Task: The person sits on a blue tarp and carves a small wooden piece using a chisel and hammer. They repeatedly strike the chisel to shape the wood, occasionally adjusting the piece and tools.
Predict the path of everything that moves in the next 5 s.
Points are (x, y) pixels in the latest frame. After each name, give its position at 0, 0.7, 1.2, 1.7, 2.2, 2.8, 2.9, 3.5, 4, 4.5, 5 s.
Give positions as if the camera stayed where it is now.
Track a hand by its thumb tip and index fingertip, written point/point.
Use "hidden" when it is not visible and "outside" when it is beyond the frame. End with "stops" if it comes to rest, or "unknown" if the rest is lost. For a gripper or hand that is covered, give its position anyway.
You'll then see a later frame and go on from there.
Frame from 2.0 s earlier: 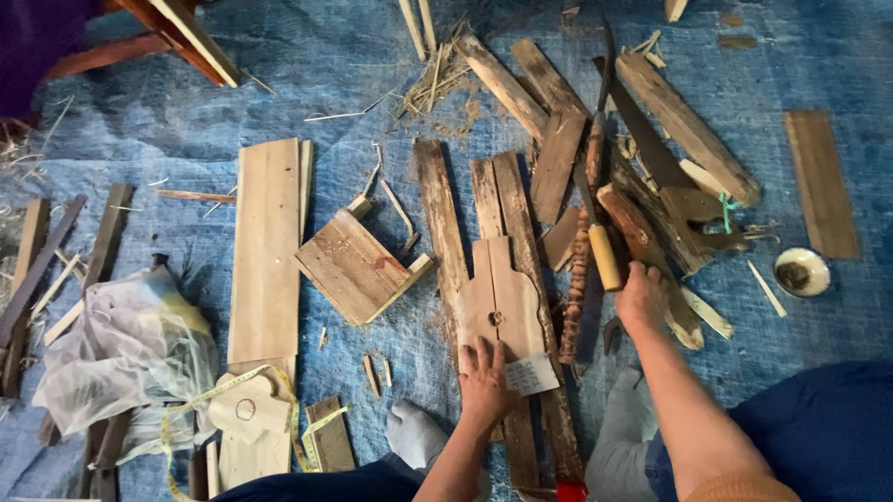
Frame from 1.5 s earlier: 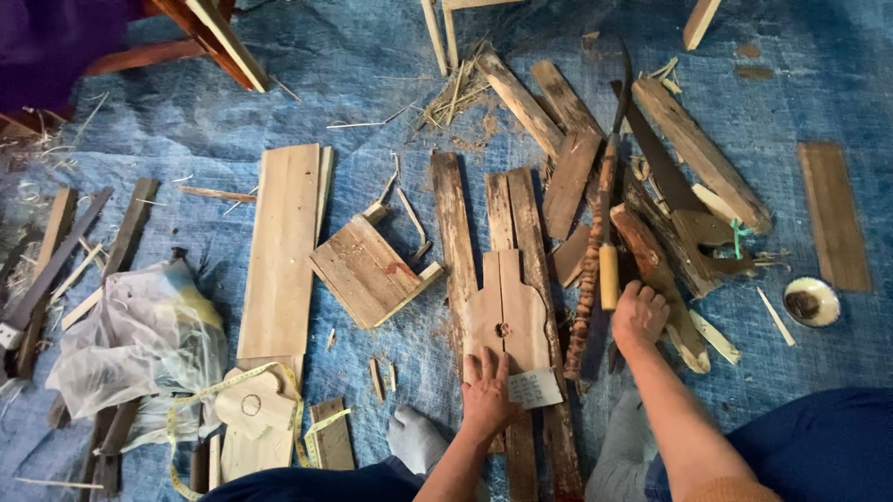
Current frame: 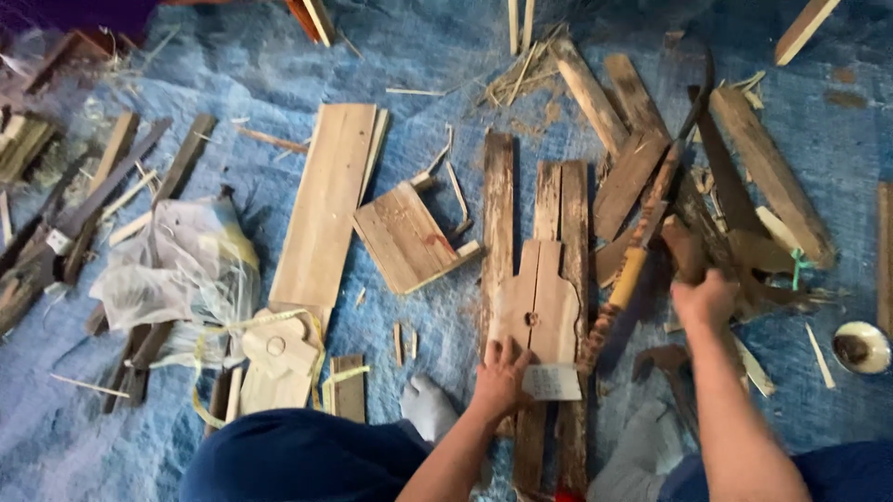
brown wooden-handled chisel: (685, 257) (598, 289) (590, 291) (591, 293) (582, 293) (590, 299) (587, 298) (572, 297) (567, 298) (555, 312) (558, 305)
left hand: (532, 402)/(531, 358) (513, 363)/(507, 339) (518, 361)/(496, 349) (516, 360)/(497, 352) (501, 352)/(499, 353) (500, 349)/(498, 351) (498, 348)/(498, 352) (497, 351)/(498, 353) (498, 349)/(497, 351) (507, 351)/(496, 348) (520, 352)/(502, 333)
right hand: (677, 280)/(701, 282) (580, 288)/(597, 287) (580, 283)/(600, 278) (588, 278)/(616, 266) (579, 282)/(595, 267) (581, 279)/(602, 272) (582, 286)/(600, 275) (569, 298)/(571, 281) (562, 302)/(565, 284) (546, 319)/(551, 305) (545, 313)/(551, 300)

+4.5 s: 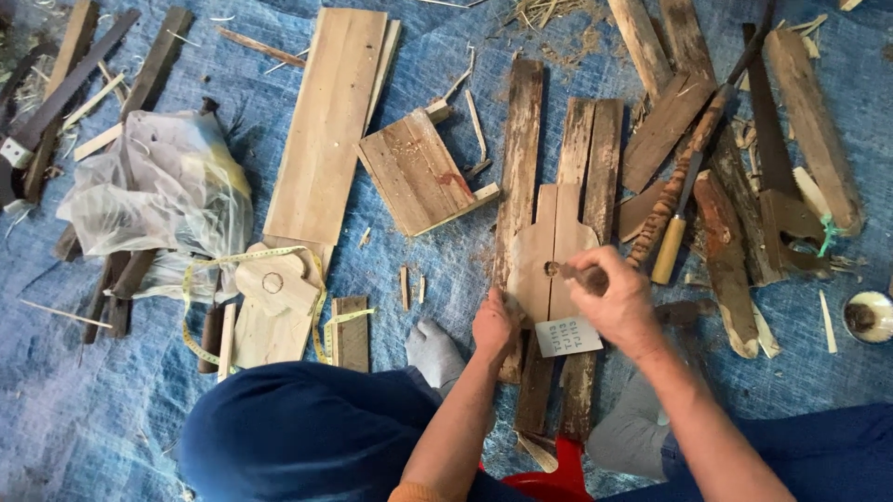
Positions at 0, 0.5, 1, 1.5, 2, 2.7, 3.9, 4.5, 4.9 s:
brown wooden-handled chisel: (582, 275) (585, 266) (599, 267) (587, 267) (586, 265) (591, 265) (580, 257) (564, 254) (536, 233)
claw hammer: (681, 323) (681, 323) (681, 323) (681, 323) (696, 353) (754, 319) (882, 344) (710, 312) (737, 296)
left hand: (512, 307)/(502, 303) (526, 308)/(508, 287) (619, 281)/(613, 220) (607, 274)/(602, 272) (607, 273)/(601, 269) (613, 275)/(610, 270) (607, 269)/(597, 262) (600, 258)/(588, 256) (567, 231)/(556, 229)
right hand: (571, 281)/(579, 267) (570, 274)/(578, 261) (581, 272)/(593, 255) (743, 273)/(748, 263) (680, 371)/(694, 357) (702, 290)/(719, 284) (623, 301)/(659, 261) (644, 271)/(645, 279) (665, 264)/(675, 289)

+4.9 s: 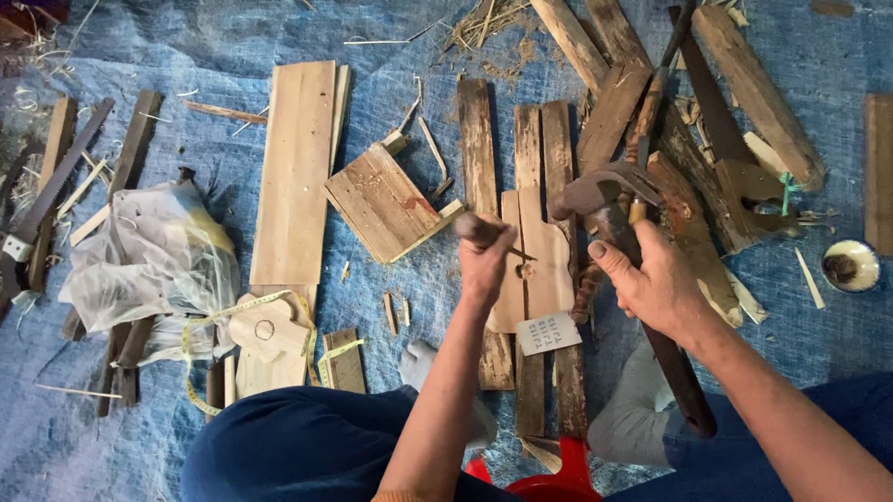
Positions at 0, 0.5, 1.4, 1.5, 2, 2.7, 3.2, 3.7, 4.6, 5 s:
brown wooden-handled chisel: (488, 236) (505, 253) (498, 255) (498, 255) (515, 273) (516, 272) (519, 269) (507, 259) (495, 250) (496, 249)
claw hammer: (631, 262) (617, 274) (613, 276) (611, 275) (593, 273) (543, 327) (650, 419) (614, 336) (625, 318) (626, 317)
left hand: (517, 228)/(507, 228) (536, 249)/(527, 251) (537, 240)/(523, 249) (537, 241)/(523, 250) (544, 262)/(531, 265) (546, 266)/(539, 266) (536, 277)/(539, 273) (541, 260)/(533, 253) (528, 241)/(513, 239) (531, 236)/(502, 235)
right hand: (598, 244)/(617, 265) (581, 254)/(607, 273) (574, 256)/(599, 266) (573, 257)/(598, 262) (571, 270)/(588, 264) (553, 330)/(577, 304) (607, 365)/(622, 379) (587, 303)/(598, 290) (607, 289)/(613, 295) (599, 291)/(608, 296)

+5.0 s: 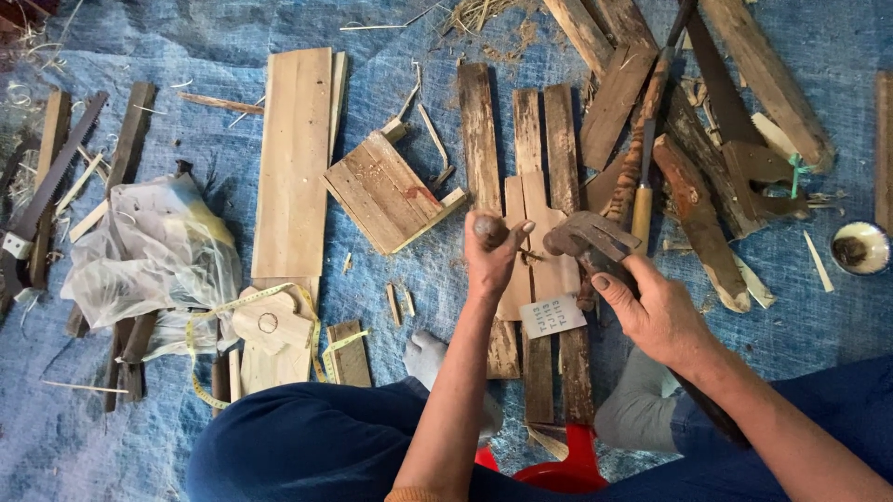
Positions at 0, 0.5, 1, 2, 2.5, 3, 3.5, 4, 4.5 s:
brown wooden-handled chisel: (497, 234) (482, 237) (501, 240) (502, 233) (474, 262) (469, 303) (472, 318) (518, 270) (613, 249)
claw hammer: (628, 293) (629, 293) (629, 292) (633, 286) (697, 280) (706, 285) (712, 285) (679, 257) (679, 257)
left hand: (531, 220)/(502, 220) (498, 213)/(483, 219) (526, 222)/(513, 226) (540, 218)/(519, 220) (449, 213)/(445, 225) (449, 256)/(452, 274) (447, 268)/(451, 285) (536, 237)/(523, 216) (497, 275)/(484, 265)
right hand: (600, 274)/(610, 279) (603, 272)/(614, 277) (602, 273)/(612, 280) (602, 269)/(615, 283) (661, 243)/(685, 244) (694, 273)/(722, 267) (689, 271)/(721, 270) (533, 280)/(541, 237) (600, 247)/(629, 235)

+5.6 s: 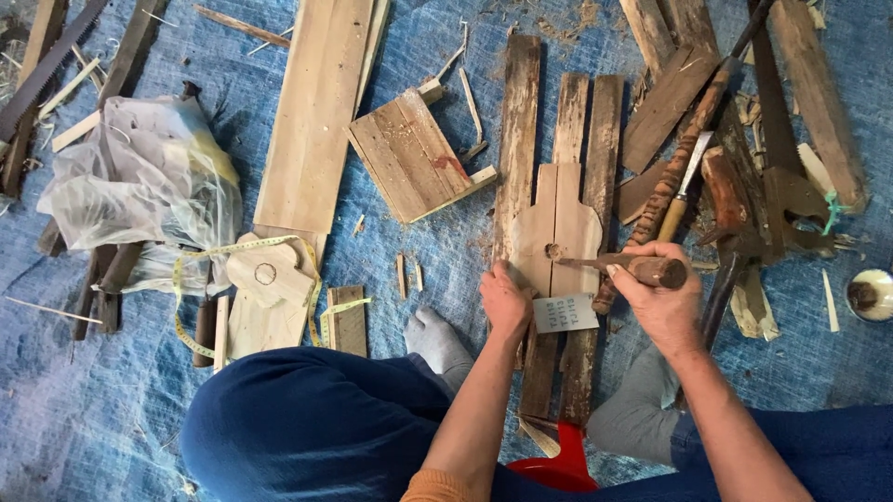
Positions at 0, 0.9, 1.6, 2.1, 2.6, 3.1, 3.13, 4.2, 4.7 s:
brown wooden-handled chisel: (628, 266) (627, 267) (608, 256) (612, 254) (623, 254) (617, 256) (617, 256) (596, 255) hidden
left hand: (528, 294)/(505, 269) (532, 293)/(504, 267) (530, 292)/(505, 269) (536, 290)/(503, 270) (533, 290)/(504, 267) (533, 290)/(503, 268) (533, 290)/(504, 267) (591, 270)/(605, 242) (595, 278)/(584, 268)
right hand: (611, 266)/(633, 249) (608, 269)/(633, 254) (588, 262)/(606, 243) (590, 258)/(610, 241) (604, 254)/(626, 241) (596, 262)/(616, 245) (596, 261)/(616, 244) (571, 258)/(592, 241) (571, 241)/(571, 238)

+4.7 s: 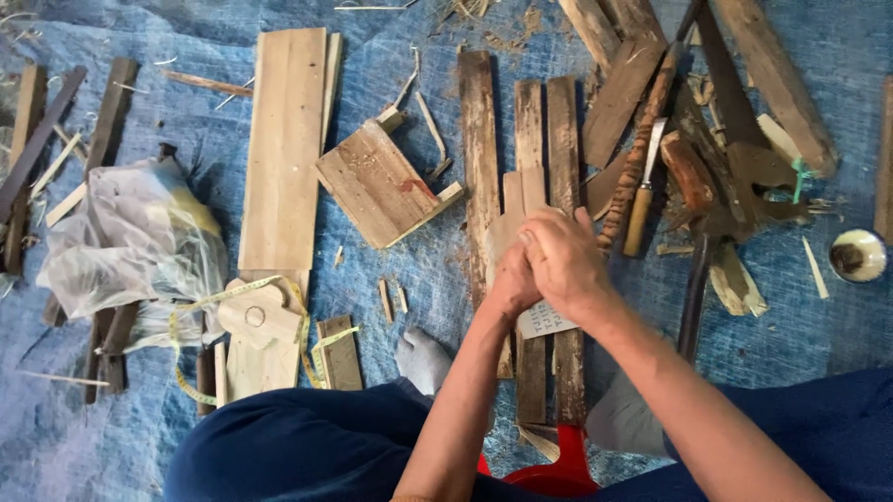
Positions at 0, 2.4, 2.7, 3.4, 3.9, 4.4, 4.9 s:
claw hammer: (698, 272) (640, 298) (790, 316) (703, 318) (661, 329) (662, 318) (706, 258)
left hand: (562, 268)/(552, 259) (585, 249)/(586, 235) (596, 251)/(565, 256) (589, 256)/(578, 265) (581, 261)/(578, 254) (590, 265)/(586, 250) (603, 263)/(582, 235)
right hand: (522, 236)/(523, 233) (604, 300)/(623, 277) (676, 330)/(688, 350) (630, 336)/(648, 339) (619, 313)/(644, 265) (624, 307)/(653, 302) (677, 253)/(715, 247)

